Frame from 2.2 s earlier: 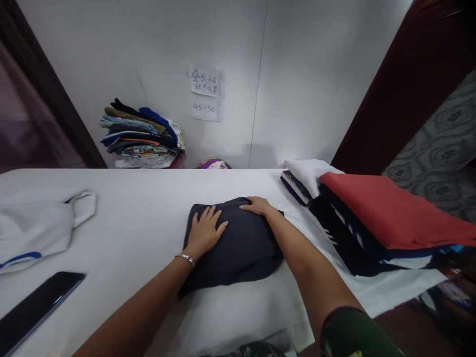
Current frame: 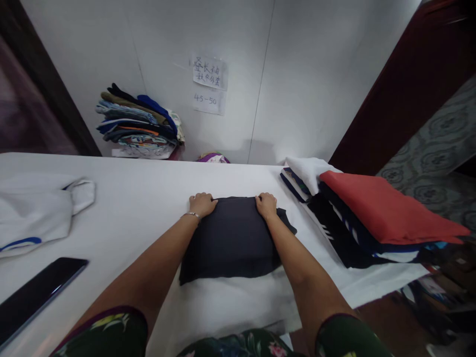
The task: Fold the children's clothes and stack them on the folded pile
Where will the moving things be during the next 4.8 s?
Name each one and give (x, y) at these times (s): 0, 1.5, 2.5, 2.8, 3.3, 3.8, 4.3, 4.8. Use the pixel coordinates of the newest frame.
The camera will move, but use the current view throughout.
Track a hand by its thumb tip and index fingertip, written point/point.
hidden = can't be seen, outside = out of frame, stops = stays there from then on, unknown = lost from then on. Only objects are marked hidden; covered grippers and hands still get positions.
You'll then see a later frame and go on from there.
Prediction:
dark gray folded garment: (232, 238) (236, 233) (232, 230) (232, 231) (240, 232) (239, 231) (239, 235) (238, 237)
left hand: (217, 200)/(214, 201) (239, 260)/(242, 265) (241, 265)/(243, 273) (247, 267)/(245, 269) (234, 242)/(230, 221) (209, 222)/(202, 215) (210, 224)/(212, 228) (211, 216)/(214, 221)
right hand: (257, 196)/(258, 198) (243, 198)/(244, 198) (231, 192)/(230, 193) (233, 194)/(232, 194) (252, 208)/(256, 200) (275, 214)/(279, 205) (294, 228)/(303, 222) (288, 273)/(276, 273)

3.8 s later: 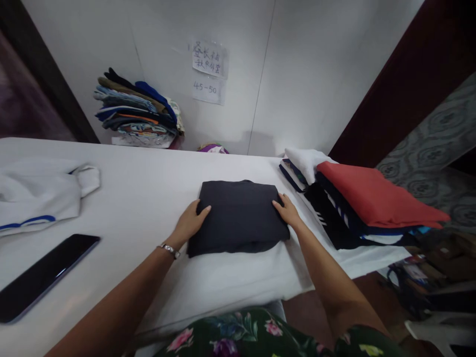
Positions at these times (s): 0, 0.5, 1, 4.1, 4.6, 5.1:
dark gray folded garment: (239, 216) (238, 219) (238, 220) (318, 148) (322, 154) (324, 158)
left hand: (210, 206)/(204, 200) (212, 207)/(213, 212) (213, 200)/(215, 205) unknown
right hand: (273, 202)/(277, 194) (289, 214)/(298, 210) (283, 250)/(271, 251) (325, 147)/(321, 143) (313, 164)/(316, 159) (272, 201)/(269, 198)

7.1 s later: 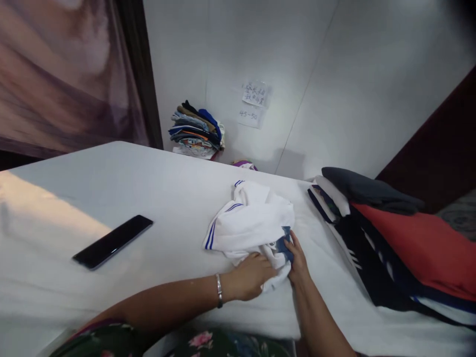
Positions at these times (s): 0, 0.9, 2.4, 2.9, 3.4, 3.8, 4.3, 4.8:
white jacket with blue denim panel: (251, 226) (244, 236) (220, 249) (256, 230) (236, 237) (208, 253) (217, 252) (213, 251)
right hand: (284, 240)/(290, 229) (279, 241)/(275, 231) (229, 192)/(223, 187) (300, 183)/(299, 183) (261, 166)/(259, 161) (260, 200)/(261, 195) (299, 216)/(300, 222) (319, 240)/(321, 244)

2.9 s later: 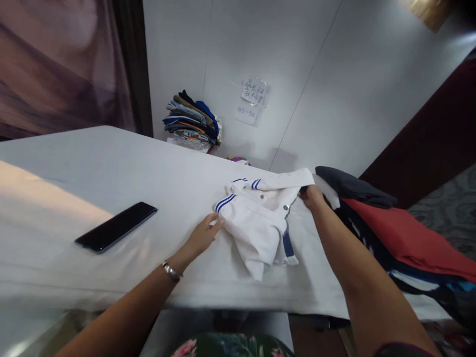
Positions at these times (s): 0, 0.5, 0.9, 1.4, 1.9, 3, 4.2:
white jacket with blue denim panel: (260, 218) (248, 220) (220, 235) (222, 238) (221, 236) (228, 242) (261, 184)
left hand: (224, 220)/(221, 217) (213, 211)/(209, 199) (173, 223)/(167, 220) (224, 195)/(221, 189) (188, 164)/(187, 155) (224, 189)/(228, 182) (242, 140)/(240, 137)
right hand: (300, 177)/(299, 177) (270, 158)/(267, 153) (263, 192)/(263, 187) (298, 207)/(298, 213) (315, 228)/(316, 231) (294, 241)/(292, 246) (313, 152)/(315, 148)

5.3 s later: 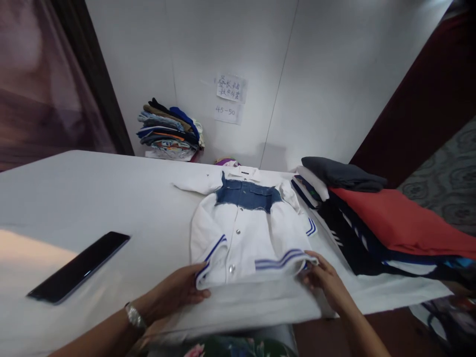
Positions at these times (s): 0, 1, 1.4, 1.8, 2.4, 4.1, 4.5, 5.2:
white jacket with blue denim panel: (247, 226) (244, 233) (244, 232) (237, 230) (232, 231) hidden (253, 232) (255, 228)
left hand: (207, 258)/(206, 270) (169, 272)/(171, 270) (209, 187)/(199, 185) (183, 167)/(179, 165) (202, 202)/(199, 196) unknown
right hand: (311, 260)/(305, 254) (304, 265)/(298, 255) (259, 254)/(256, 240) (257, 260)/(253, 244) (257, 258)/(254, 242) (317, 173)/(321, 156) (301, 258)/(305, 239) (294, 253)/(291, 242)

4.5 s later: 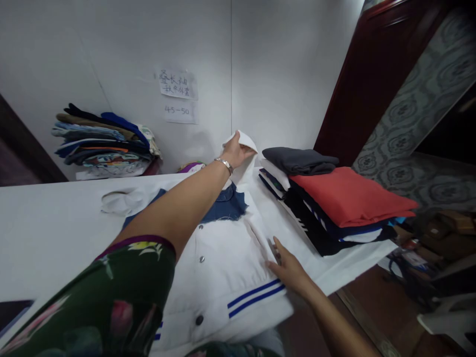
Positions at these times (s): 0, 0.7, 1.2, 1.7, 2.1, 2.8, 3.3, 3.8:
white jacket with blue denim panel: (212, 248) (209, 245) (175, 253) (174, 253) (181, 259) (177, 259) (182, 254) (185, 253)
left hand: (238, 130)/(247, 134) (202, 120)/(214, 123) (158, 159)/(154, 158) (184, 164)/(186, 159) (201, 256)/(220, 249) (188, 274)/(214, 254) (206, 274)/(215, 265) (204, 276)/(214, 263)
right hand: (269, 260)/(273, 237) (254, 262)/(253, 248) (195, 292)/(194, 284) (206, 278)/(206, 259) (241, 229)/(228, 235) (235, 228)/(242, 217) (224, 196)/(228, 189) (220, 195)/(221, 188)

